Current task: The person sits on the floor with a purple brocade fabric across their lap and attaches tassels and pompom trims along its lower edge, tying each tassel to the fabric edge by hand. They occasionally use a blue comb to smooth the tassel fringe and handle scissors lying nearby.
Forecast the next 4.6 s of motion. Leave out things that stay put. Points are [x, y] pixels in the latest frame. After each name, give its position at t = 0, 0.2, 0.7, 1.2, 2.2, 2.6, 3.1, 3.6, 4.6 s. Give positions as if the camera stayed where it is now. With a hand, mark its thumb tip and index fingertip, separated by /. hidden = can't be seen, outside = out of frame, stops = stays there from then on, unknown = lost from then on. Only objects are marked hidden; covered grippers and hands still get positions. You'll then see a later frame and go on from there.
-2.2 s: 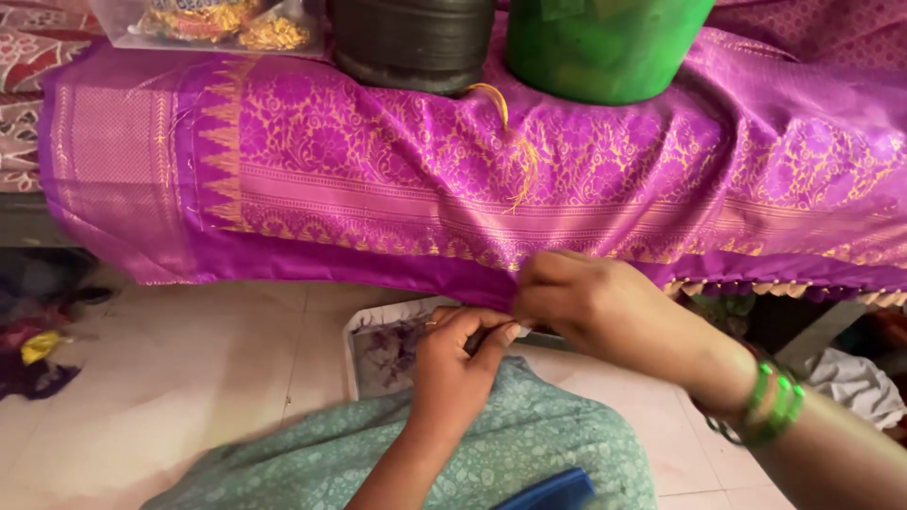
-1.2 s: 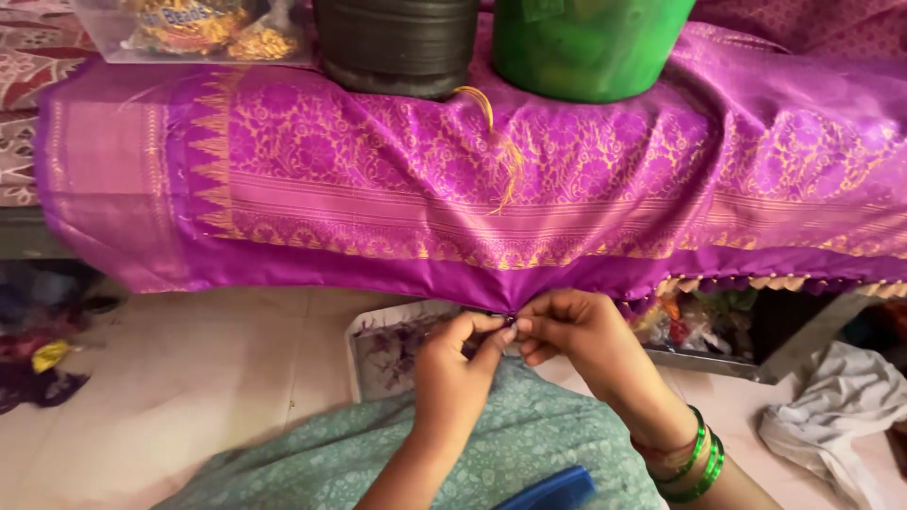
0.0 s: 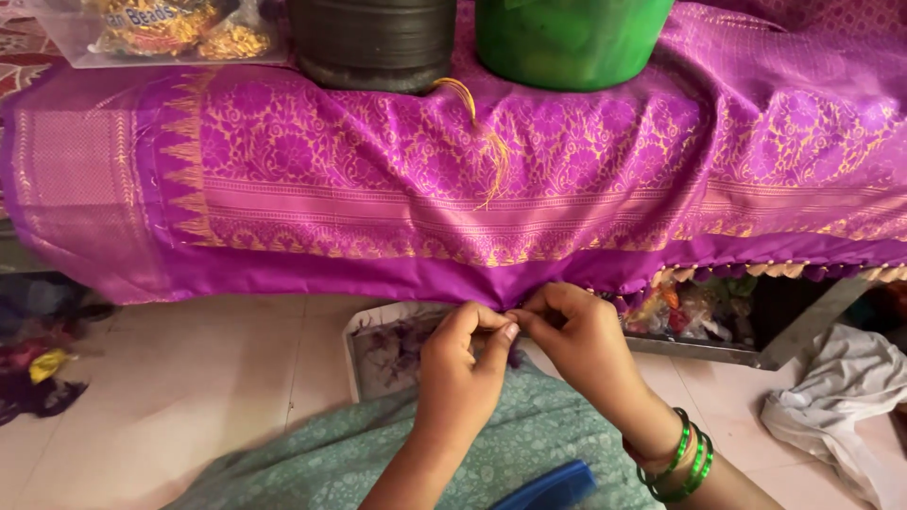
dark purple tassel thread bundle: [512, 344] [515, 334] [510, 349] [503, 333] [501, 334] [496, 352] [502, 348] [510, 336] [487, 371]
short gold tying thread: hidden hidden hidden hidden [497, 317] [510, 318] [508, 313] [519, 317] [518, 325]
left hand: [514, 326]/[506, 323] [514, 325]/[510, 316] [503, 327]/[501, 329] [505, 327]/[505, 326] [511, 348]/[503, 336] [486, 323]/[490, 306] [490, 307]/[485, 306] [517, 324]/[512, 314] [506, 322]/[501, 322]
right hand: [519, 320]/[525, 316] [529, 335]/[529, 323] [524, 328]/[507, 304] [528, 322]/[522, 308] [525, 329]/[524, 327] [533, 324]/[531, 315] [544, 324]/[521, 315] [538, 319]/[533, 310] [525, 333]/[518, 315]

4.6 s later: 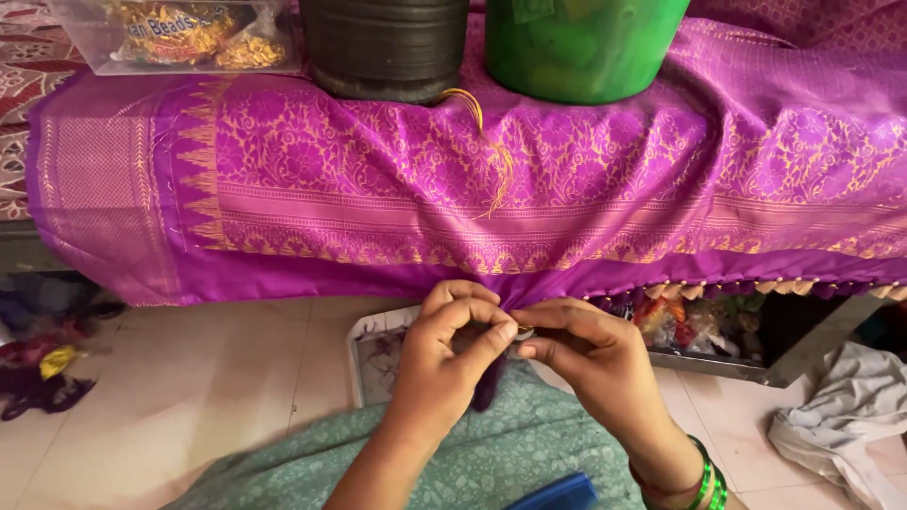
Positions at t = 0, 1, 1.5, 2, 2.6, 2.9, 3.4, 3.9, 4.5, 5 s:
purple brocade fabric: [465, 195] [459, 185] [442, 184] [453, 198] [459, 192] [458, 191] [462, 190] stops
dark purple tassel thread bundle: [489, 377] [483, 324] [475, 319] [483, 378] [487, 370] [491, 362] [497, 350] [493, 363] [490, 365] [431, 381]
black-handled scissors: hidden hidden hidden [620, 456] [600, 433] [611, 428] [656, 398] [609, 350] [567, 338] [583, 469]
short gold tying thread: [522, 331] [493, 321] [485, 314] [486, 327] [492, 325] [488, 327] hidden hidden hidden hidden
left hand: [509, 328]/[504, 328] [489, 339]/[486, 341] [484, 331]/[480, 332] [479, 327]/[473, 332] [481, 330]/[479, 333] [475, 326]/[474, 333] [504, 308]/[512, 313] [496, 333]/[510, 342] [493, 334]/[506, 334] [433, 363]/[444, 365]
right hand: [528, 340]/[521, 321] [534, 460]/[521, 455] unknown

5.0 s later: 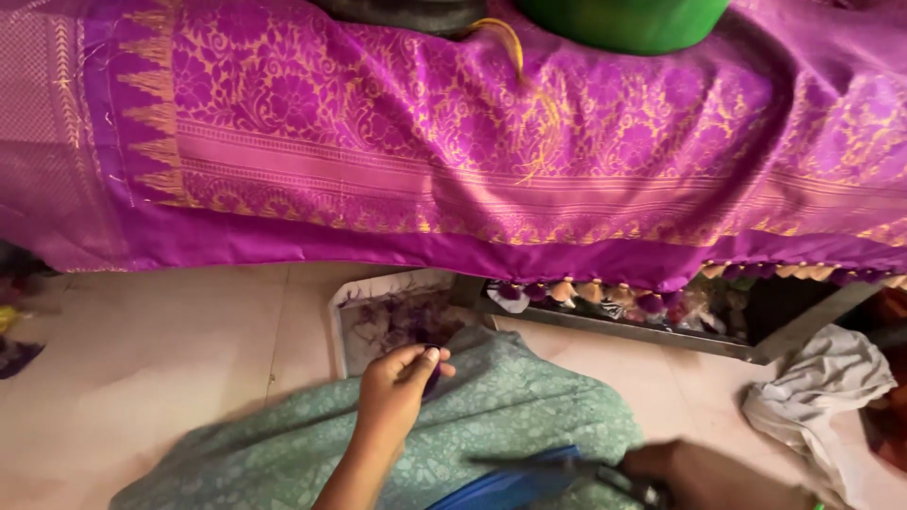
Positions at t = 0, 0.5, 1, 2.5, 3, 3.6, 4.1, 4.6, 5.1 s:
purple brocade fabric: [496, 159] [496, 159] [496, 159] [496, 159] [490, 181] [480, 186] [483, 180] stops
dark purple tassel thread bundle: [432, 371] [466, 373] [422, 340] [502, 337] [495, 355] [498, 365] [504, 352] [489, 339] [493, 340]
black-handled scissors: [602, 475] hidden hidden [521, 488] stops
left hand: [436, 353]/[447, 354] [443, 345]/[464, 346] [376, 322]/[366, 297] unknown
right hand: outside/[623, 484] [493, 413]/[457, 403] [473, 320]/[462, 327] [511, 339]/[509, 331] [519, 325]/[512, 321] [524, 357]/[511, 352] [513, 343]/[510, 333] [521, 343]/[539, 318] [518, 321]/[527, 318]

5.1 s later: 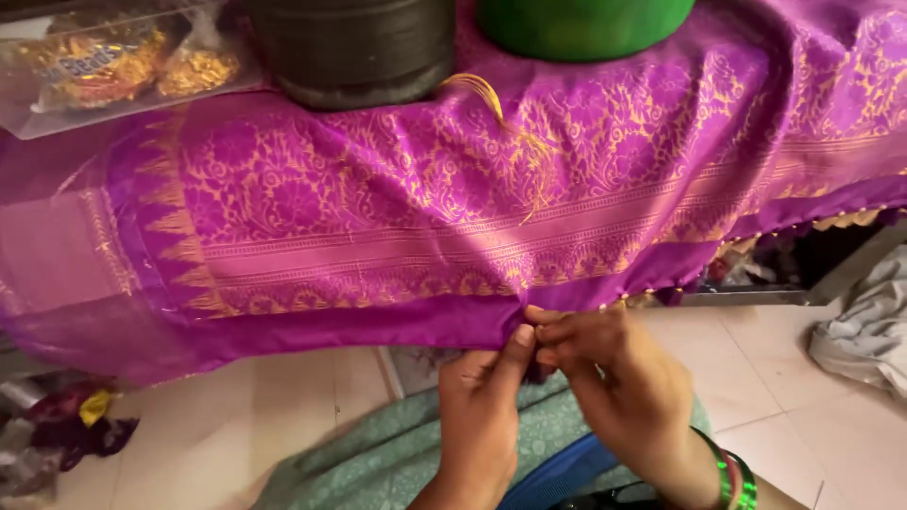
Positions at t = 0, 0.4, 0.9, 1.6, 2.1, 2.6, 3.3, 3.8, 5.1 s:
dark purple tassel thread bundle: [537, 368] [556, 367] [576, 321] [532, 350] [527, 365] [519, 353] [517, 382] [522, 362] [517, 349]
blue comb: [563, 469] [563, 469] [563, 469] [563, 469] [563, 469] [551, 482] [617, 340] [619, 383] [632, 357]
left hand: [523, 339]/[545, 352] [534, 341]/[563, 348] [532, 345]/[546, 349] [528, 356]/[538, 351] [523, 326]/[526, 313] [520, 320]/[522, 304] [525, 327]/[528, 331] stops
right hand: [558, 347]/[566, 346] [607, 289]/[608, 293] [663, 276]/[674, 269] [574, 308]/[534, 299] [546, 363]/[532, 366] [589, 485]/[565, 460] [653, 355]/[621, 333] [645, 371]/[614, 351] [619, 382]/[572, 381]

